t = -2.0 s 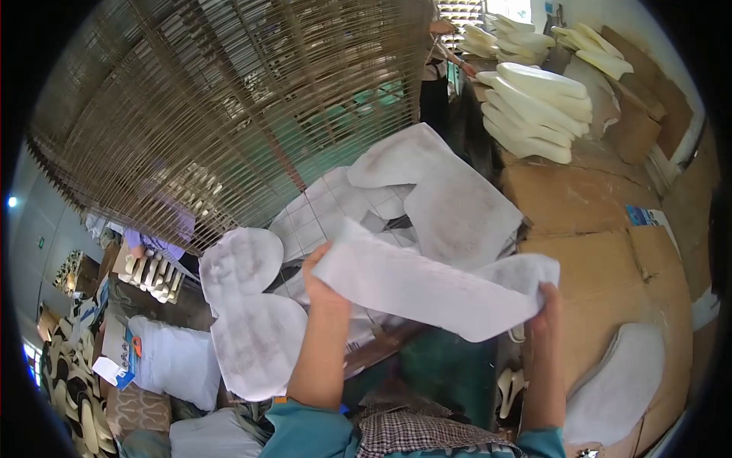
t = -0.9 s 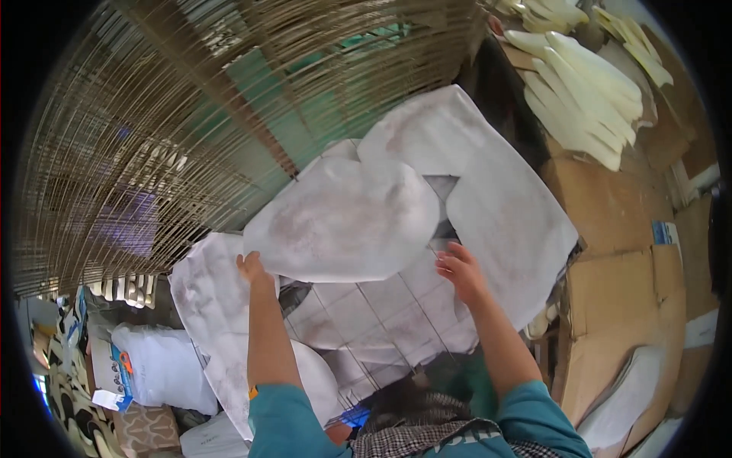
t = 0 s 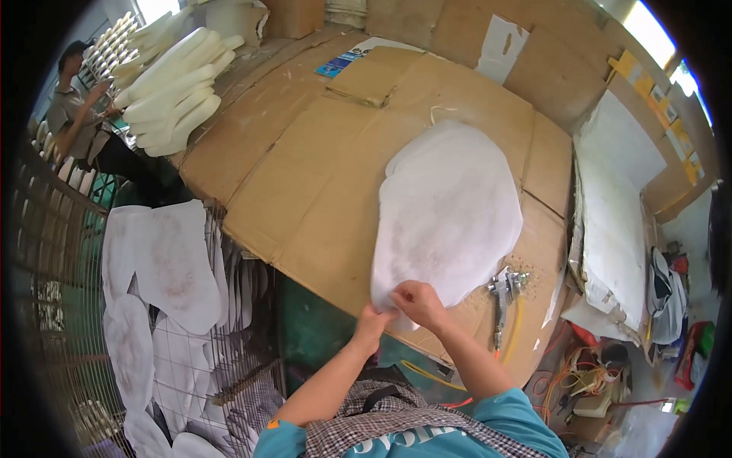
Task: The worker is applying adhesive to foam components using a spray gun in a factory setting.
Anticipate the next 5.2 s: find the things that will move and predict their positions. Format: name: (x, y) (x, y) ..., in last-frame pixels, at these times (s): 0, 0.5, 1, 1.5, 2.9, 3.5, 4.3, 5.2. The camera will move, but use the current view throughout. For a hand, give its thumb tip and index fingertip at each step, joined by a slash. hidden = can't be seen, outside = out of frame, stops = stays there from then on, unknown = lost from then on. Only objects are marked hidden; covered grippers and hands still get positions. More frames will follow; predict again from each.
white fabric seat cover piece: (446, 218) (413, 259) (177, 362) (173, 386) (186, 370) (186, 370) (186, 370) hidden
metal spray gun: (501, 298) (501, 298) (501, 298) (501, 298) (501, 298) (501, 298) (516, 300) (549, 433)
wire grid rack shelf: (69, 332) (69, 332) (69, 332) (69, 332) (69, 332) hidden (190, 378) (190, 378)
left hand: (389, 312)/(387, 299) (345, 316)/(344, 297) (149, 407)/(139, 395) (175, 446)/(174, 445) (93, 425)/(90, 418) unknown
right hand: (402, 289)/(404, 286) (507, 220)/(511, 216) (228, 285)/(223, 280) (217, 347)/(213, 343) (242, 342)/(243, 336) (324, 314)/(321, 307) (512, 299)/(523, 287) (525, 436)/(548, 402)

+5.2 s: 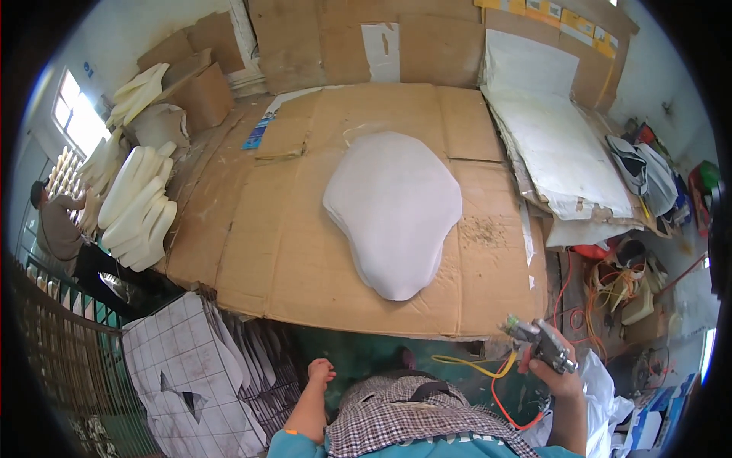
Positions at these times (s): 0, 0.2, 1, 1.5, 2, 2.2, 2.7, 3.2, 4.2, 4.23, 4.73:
white fabric seat cover piece: (392, 210) (392, 210) (392, 210) (392, 210) (389, 211) (395, 209) (399, 198) (239, 293) (213, 356) (213, 355) (225, 323)
metal spray gun: (543, 342) (563, 318) (559, 364) (565, 337) (572, 312) (567, 313) (571, 317) (571, 324) (563, 334) (564, 336) (564, 360)
left hand: (328, 365)/(328, 361) (332, 373)/(333, 369) (330, 357)/(330, 352) (360, 284)/(355, 276) (374, 279)/(366, 278) (376, 275)/(371, 276) (347, 244)/(349, 232) (187, 273)/(208, 234) (164, 300)/(179, 261) stops
right hand: (533, 360)/(540, 318) (547, 341)/(559, 303) (545, 382)/(553, 342) (551, 357)/(560, 318) (556, 335)/(565, 301) (550, 338)/(558, 303) (563, 339)/(556, 327) (556, 346)/(562, 316) (542, 360)/(555, 324) (547, 360)/(558, 326) (551, 378)/(564, 342)

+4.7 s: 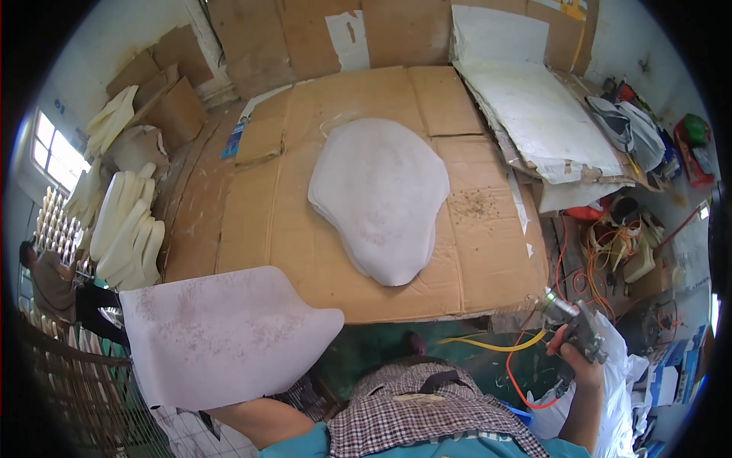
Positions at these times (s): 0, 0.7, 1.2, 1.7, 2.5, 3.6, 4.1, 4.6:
white fabric seat cover piece: (223, 335) (227, 342) (239, 319) (181, 346) (72, 377) (137, 425) (134, 389) (157, 391)
metal spray gun: (576, 325) (559, 283) (562, 226) (462, 220) stops
left hand: (160, 318)/(168, 279) (151, 332)/(153, 297) (159, 329)/(152, 302) (121, 361)/(116, 339) unknown
right hand: (565, 346)/(573, 307) (553, 303)/(551, 268) (552, 241)/(551, 220) (337, 286)/(328, 295) (182, 366)/(184, 383) (154, 324)/(150, 321) (120, 321)/(118, 318) (269, 279)/(271, 274)

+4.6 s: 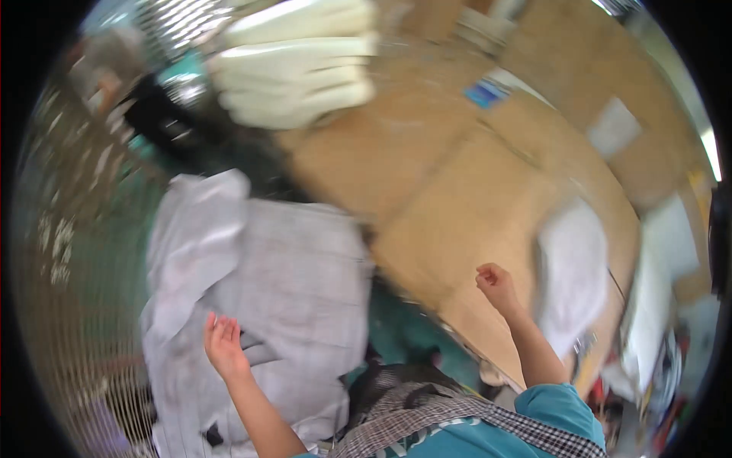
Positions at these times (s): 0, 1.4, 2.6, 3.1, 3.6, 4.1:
white fabric seat cover piece: (572, 273) (500, 316) (231, 288) (296, 278) stops
left hand: (223, 324)/(215, 313) (431, 353)/(428, 330) (256, 415)/(231, 396) (332, 385)/(321, 377) (461, 332)/(458, 321) (552, 341)/(561, 320)
right hand: (476, 276)/(476, 271) (567, 242)/(563, 240) (275, 117)/(273, 113) (425, 198)/(421, 189) (566, 359)/(580, 346) (576, 367)/(589, 354)

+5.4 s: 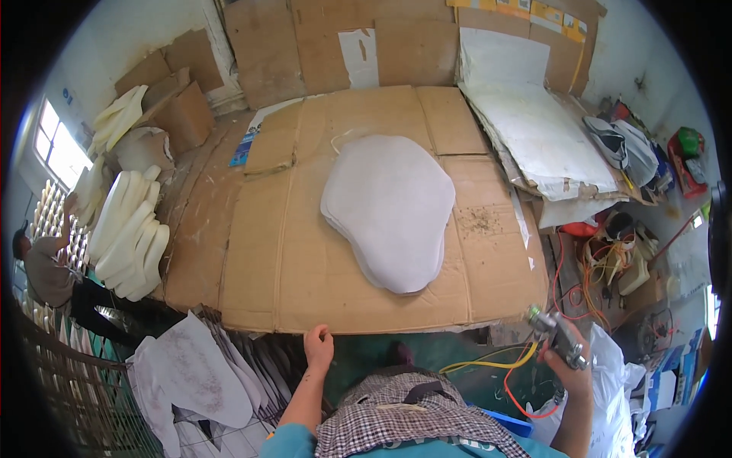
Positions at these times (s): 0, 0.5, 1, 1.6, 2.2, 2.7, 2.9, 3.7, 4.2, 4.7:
white fabric seat cover piece: (388, 210) (388, 210) (388, 210) (393, 208) (390, 208) (390, 208) (392, 205) (249, 290) (213, 335) (222, 334)
metal spray gun: (560, 337) (553, 346) (544, 325) (561, 292) (541, 297) (560, 292) (558, 296) (561, 310) (552, 316) (560, 332)
left hand: (328, 334)/(326, 328) (328, 333)/(327, 328) (372, 289)/(366, 283) (387, 280)/(380, 284) (387, 283)/(381, 291) (391, 279)/(388, 281) (390, 271)/(385, 272) (209, 304)/(200, 279) (179, 334)/(171, 312) (179, 315)/(169, 294)
right hand: (549, 351)/(556, 319) (542, 360)/(549, 323) (533, 345)/(537, 311) (546, 316)/(549, 291) (532, 319)/(533, 292) (549, 313)/(552, 286) (548, 319)/(551, 294) (550, 328)/(555, 301) (542, 335)/(547, 309) (548, 351)/(552, 320)

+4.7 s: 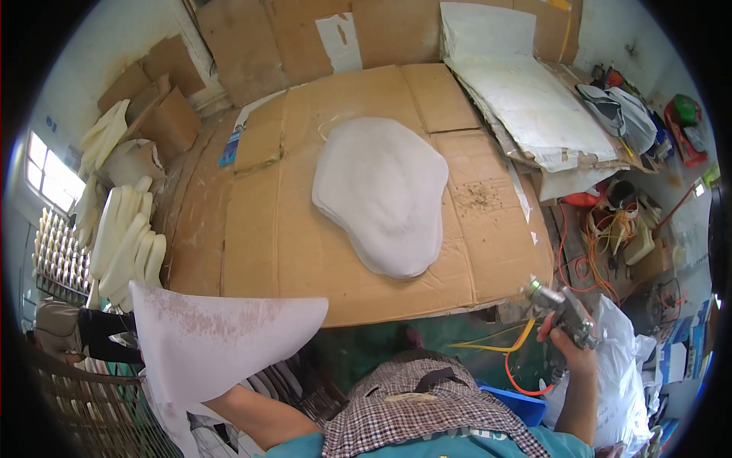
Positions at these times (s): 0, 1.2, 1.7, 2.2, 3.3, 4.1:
white fabric seat cover piece: (217, 341) (223, 330) (219, 322) (213, 338) outside outside
metal spray gun: (565, 313) (559, 316) (559, 271) (460, 219) stops
left hand: (174, 328)/(163, 307) (190, 319)/(177, 300) (179, 312)/(166, 295) (151, 357)/(149, 337) unknown
right hand: (554, 333)/(557, 299) (544, 332)/(549, 297) (548, 287)/(549, 265) (408, 239)/(404, 233) outside (403, 269)/(400, 261)

